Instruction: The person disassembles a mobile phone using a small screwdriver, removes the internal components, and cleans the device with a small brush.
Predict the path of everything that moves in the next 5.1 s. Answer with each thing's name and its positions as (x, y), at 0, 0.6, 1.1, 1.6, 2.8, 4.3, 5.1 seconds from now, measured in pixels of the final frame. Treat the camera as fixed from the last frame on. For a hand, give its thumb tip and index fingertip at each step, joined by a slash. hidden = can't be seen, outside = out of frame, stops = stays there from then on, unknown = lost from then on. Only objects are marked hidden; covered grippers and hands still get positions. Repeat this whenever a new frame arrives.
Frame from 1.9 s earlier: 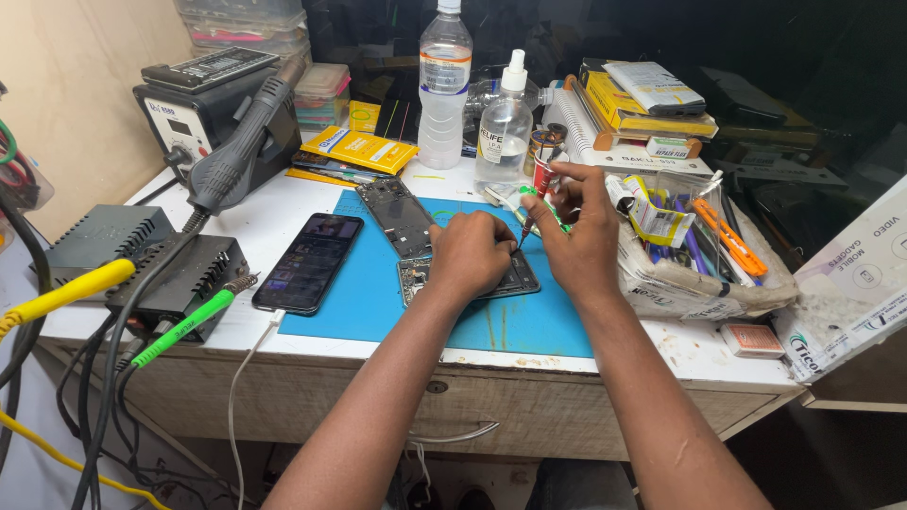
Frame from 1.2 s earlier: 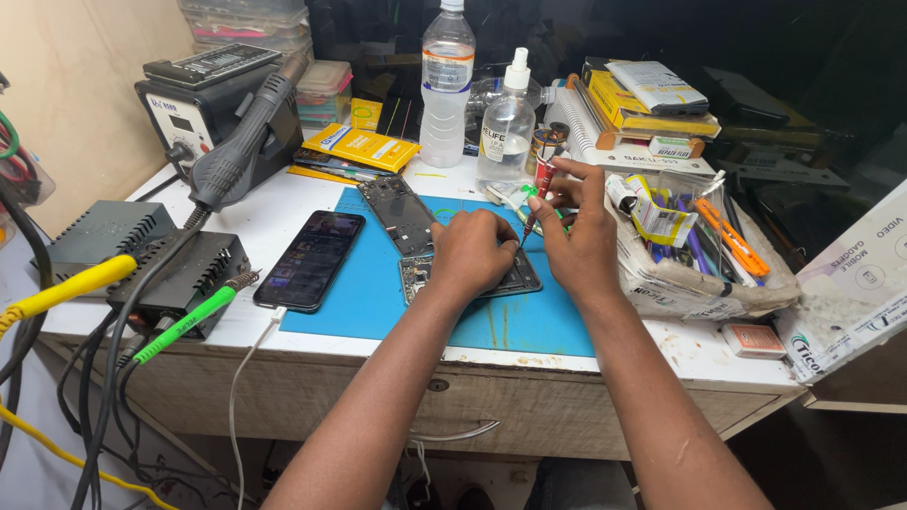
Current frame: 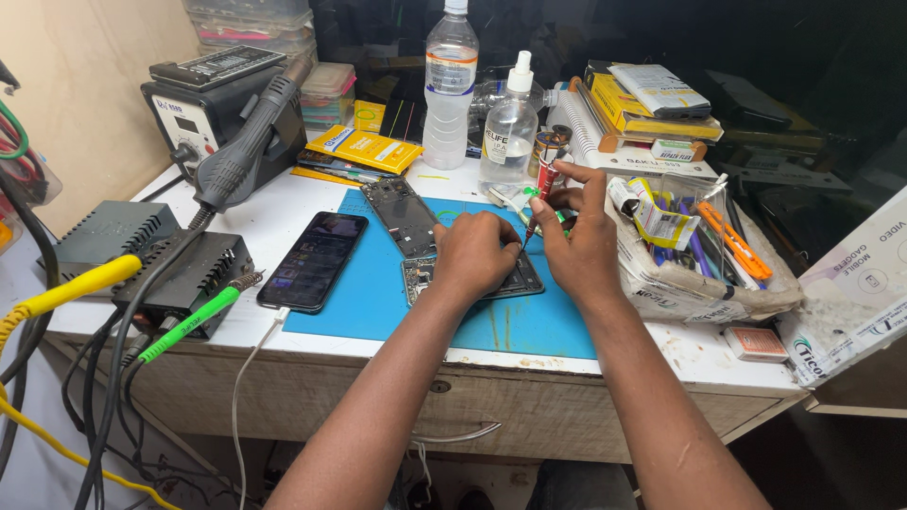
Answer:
left hand: (514, 249)/(516, 246) (511, 232)/(511, 228) (410, 226)/(396, 219) (408, 227)/(393, 212) (413, 187)/(406, 168) (506, 253)/(514, 218) (500, 255)/(501, 226)
right hand: (534, 202)/(563, 168) (530, 208)/(561, 162) (537, 200)/(572, 159) (536, 200)/(574, 159) (538, 198)/(575, 159) (548, 198)/(587, 160) (532, 211)/(562, 172)

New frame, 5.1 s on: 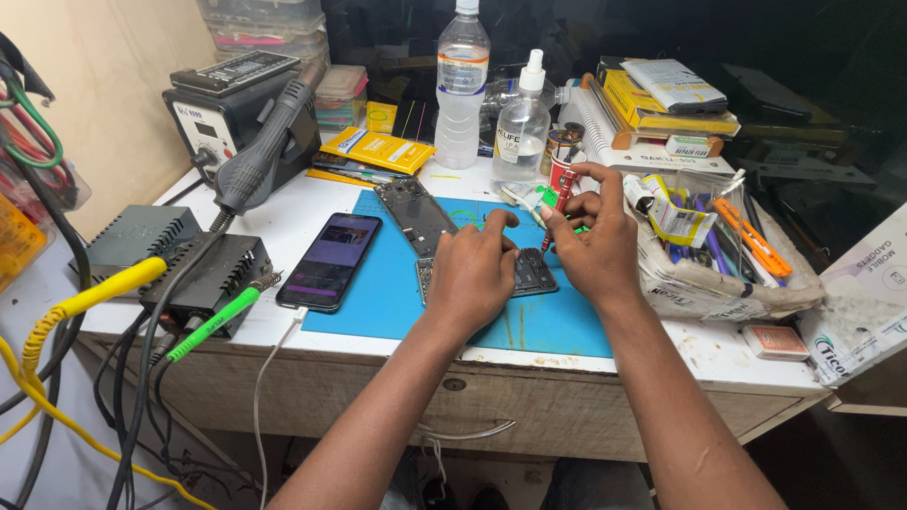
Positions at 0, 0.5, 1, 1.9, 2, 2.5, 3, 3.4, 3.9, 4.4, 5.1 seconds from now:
right hand: (546, 211)/(575, 171) (549, 210)/(579, 170) (550, 211)/(578, 172) (547, 212)/(576, 173) (546, 212)/(574, 174) (543, 209)/(565, 175) (546, 205)/(569, 182) (546, 205)/(573, 184) (555, 200)/(563, 184) (556, 200)/(570, 184) (552, 207)/(562, 188)

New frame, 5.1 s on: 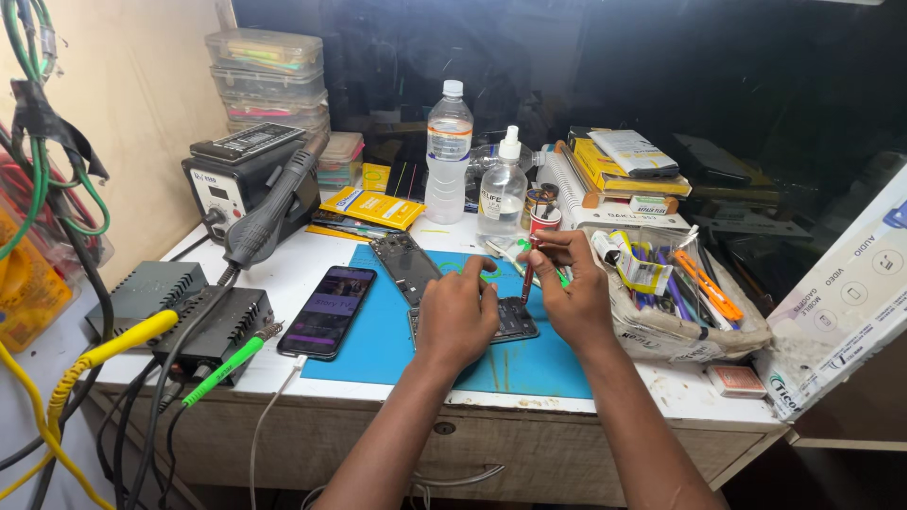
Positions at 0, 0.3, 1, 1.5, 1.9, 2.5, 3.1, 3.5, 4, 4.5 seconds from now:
left hand: (493, 289)/(491, 271) (492, 289)/(490, 271) (492, 289)/(490, 271) (491, 288)/(489, 272) (496, 291)/(419, 258) (498, 283)/(411, 253) (503, 281)/(418, 246) (483, 261)/(412, 232) (488, 265)/(415, 237) (467, 249)/(433, 242)

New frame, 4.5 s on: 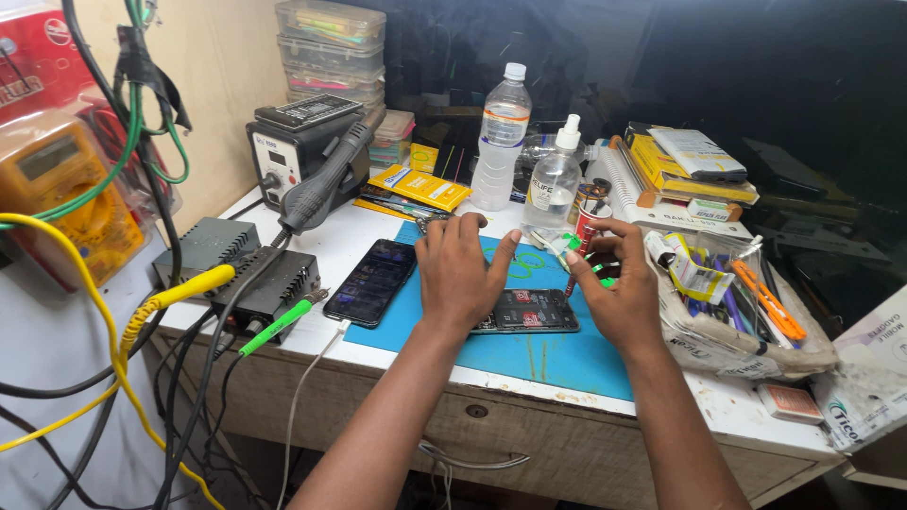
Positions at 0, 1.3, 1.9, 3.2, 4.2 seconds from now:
small red precision screwdriver: (577, 265) (579, 262) (587, 260) (629, 245) (619, 264)
left hand: (517, 235)/(482, 225) (488, 271)/(485, 265) (487, 249)/(482, 250) (584, 324)/(580, 320) (575, 316)/(575, 315)
right hand: (570, 258)/(594, 225) (572, 255)/(595, 226) (583, 250)/(608, 223) (626, 232)/(667, 213) (619, 246)/(651, 223)

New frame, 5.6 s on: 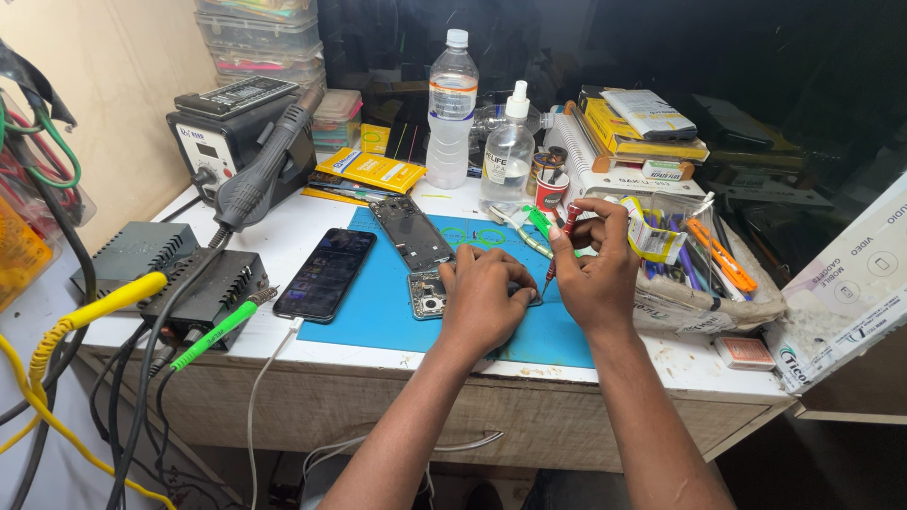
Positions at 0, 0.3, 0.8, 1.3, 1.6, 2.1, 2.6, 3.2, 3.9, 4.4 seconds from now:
right hand: (556, 231)/(581, 203) (556, 231)/(581, 203) (555, 231)/(579, 204) (555, 231)/(579, 203) (553, 231)/(577, 204) (558, 228)/(584, 202) (553, 231)/(577, 204) (549, 232)/(572, 205) (544, 232)/(570, 212) (553, 223)/(566, 213)

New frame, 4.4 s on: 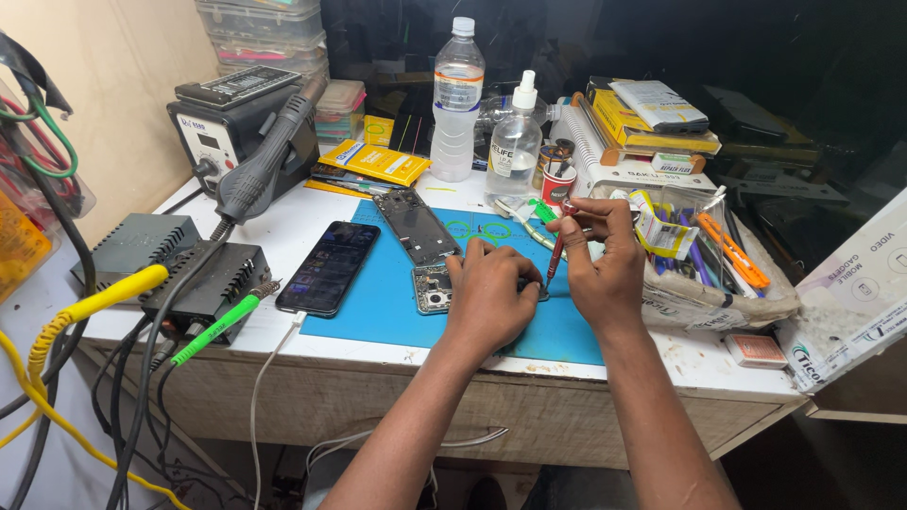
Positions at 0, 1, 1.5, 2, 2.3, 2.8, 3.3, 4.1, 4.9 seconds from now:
left hand: (534, 291)/(537, 286) (526, 282)/(530, 267) (523, 282)/(522, 269) (524, 281)/(525, 267) (524, 281)/(524, 271) (530, 276)/(525, 260) (414, 214)/(406, 210) (407, 237)/(392, 237) (423, 214)/(414, 213)
right hand: (562, 217)/(576, 207) (562, 225)/(572, 207) (559, 229)/(574, 209) (553, 234)/(577, 212) (549, 240)/(570, 212) (545, 241)/(568, 211) (542, 240)/(568, 213) (542, 239)/(569, 212) (550, 230)/(580, 204)

